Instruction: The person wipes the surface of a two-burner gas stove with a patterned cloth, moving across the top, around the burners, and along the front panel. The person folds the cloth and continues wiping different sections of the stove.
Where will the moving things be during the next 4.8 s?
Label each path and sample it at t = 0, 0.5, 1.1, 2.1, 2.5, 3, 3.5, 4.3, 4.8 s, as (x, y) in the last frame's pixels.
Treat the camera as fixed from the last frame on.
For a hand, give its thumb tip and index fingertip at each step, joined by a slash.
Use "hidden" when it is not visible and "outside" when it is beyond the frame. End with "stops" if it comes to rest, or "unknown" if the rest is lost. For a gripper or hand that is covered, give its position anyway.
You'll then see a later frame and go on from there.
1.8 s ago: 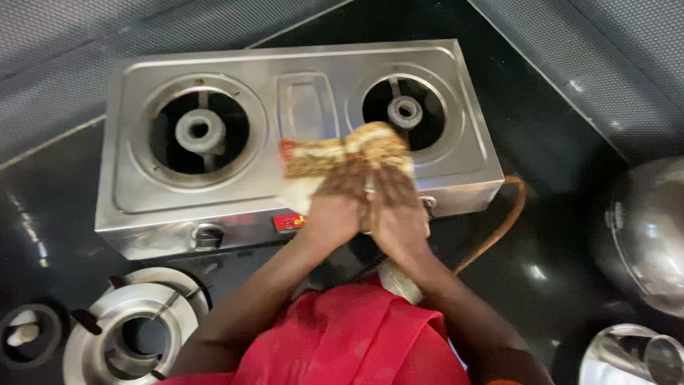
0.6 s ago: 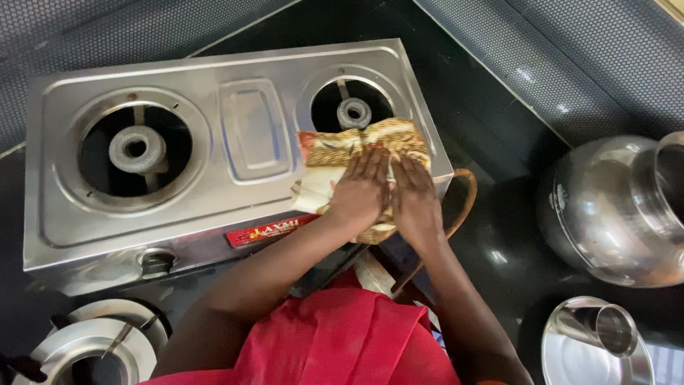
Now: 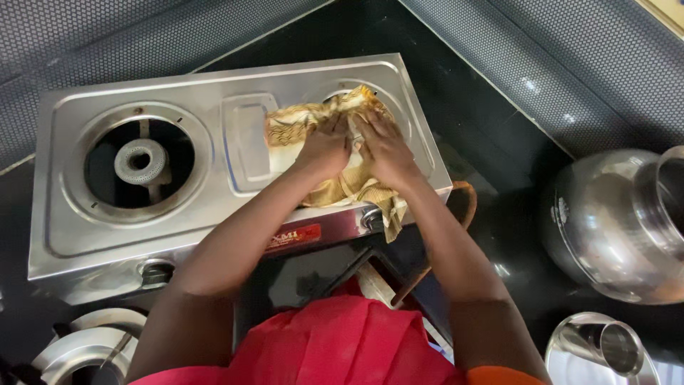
left hand: (349, 133)/(343, 109) (330, 149)/(333, 147) (335, 140)/(344, 112) (342, 149)/(342, 116) (342, 131)/(344, 122) (342, 136)/(346, 107) (336, 142)/(341, 111) (317, 148)/(311, 133) (321, 156)/(311, 131)
right hand: (363, 144)/(359, 113) (369, 151)/(357, 133) (364, 151)/(355, 127) (355, 147)/(356, 114) (364, 138)/(364, 113) (357, 150)/(356, 107) (352, 148)/(355, 109) (348, 147)/(340, 111) (338, 138)/(338, 109)

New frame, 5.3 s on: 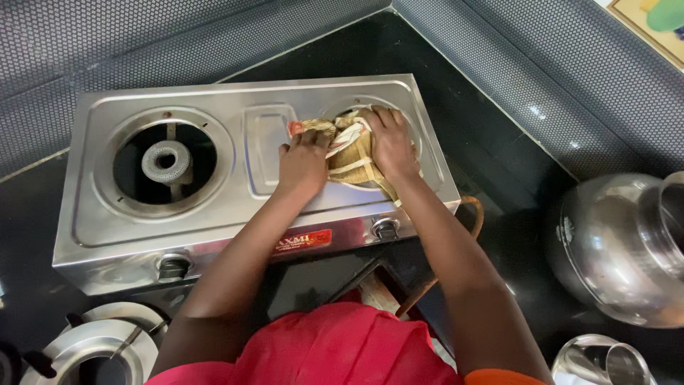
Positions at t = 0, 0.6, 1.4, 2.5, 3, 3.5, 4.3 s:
cream and brown patterned cloth: (351, 150) (337, 144) (224, 208) (278, 182) (370, 178) (361, 179) (379, 179)
left hand: (317, 158)/(322, 139) (294, 128)/(283, 104) (141, 177)/(175, 166) (226, 151)/(250, 126) (305, 206)/(296, 143) (338, 225)/(320, 182) (337, 221)/(352, 192)
right hand: (375, 129)/(364, 112) (378, 116)/(370, 91) (361, 152)/(359, 119) (339, 222)/(336, 208) (463, 168)/(468, 146) (391, 152)/(415, 129) (398, 143)/(421, 118)

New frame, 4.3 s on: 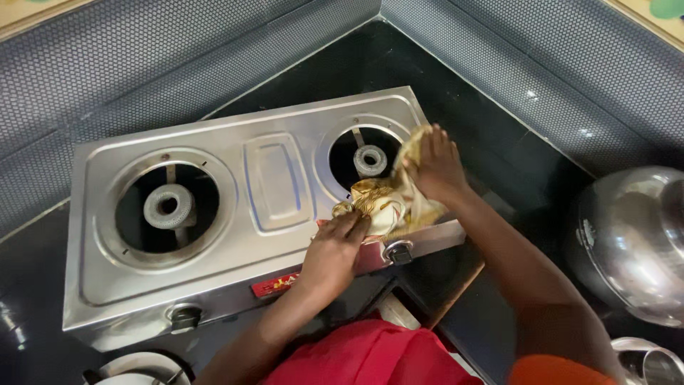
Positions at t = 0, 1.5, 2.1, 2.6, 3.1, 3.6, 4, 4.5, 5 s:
cream and brown patterned cloth: (390, 198) (341, 161) (346, 142) (321, 95) (313, 134) (320, 124) (300, 130) (327, 128) (295, 137)
left hand: (352, 248)/(364, 218) (237, 129)/(227, 116) (328, 119)/(329, 119) (313, 57)/(312, 40) (282, 143)/(275, 146) (301, 119)/(261, 100) (282, 110)/(259, 88) (290, 119)/(274, 111) (278, 119)/(259, 105)
right hand: (405, 156)/(426, 129) (365, 102)/(382, 78) (368, 94)/(374, 70) (365, 93)/(369, 75) (359, 102)/(378, 71) (354, 102)/(386, 79) (312, 130)/(311, 104) (359, 103)/(376, 95) (301, 143)/(301, 109)

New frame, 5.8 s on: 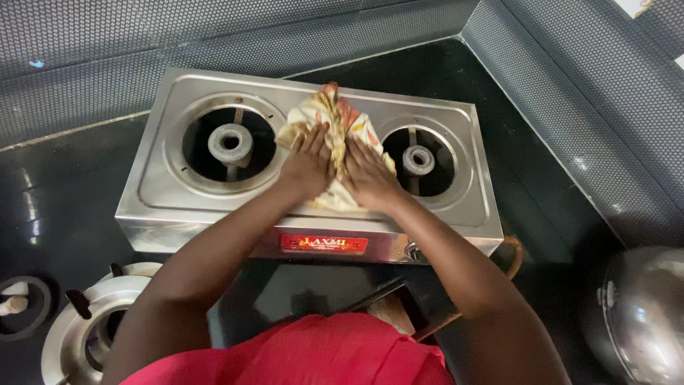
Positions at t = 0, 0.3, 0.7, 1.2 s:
cream and brown patterned cloth: (336, 148) (335, 180) (336, 187) (340, 145)
left hand: (333, 164)/(325, 140) (334, 200)/(325, 171) (337, 169)/(324, 134) (337, 145)/(329, 114)
right hand: (338, 171)/(344, 141) (342, 209)/(345, 174) (351, 177)/(353, 143) (345, 145)/(354, 116)

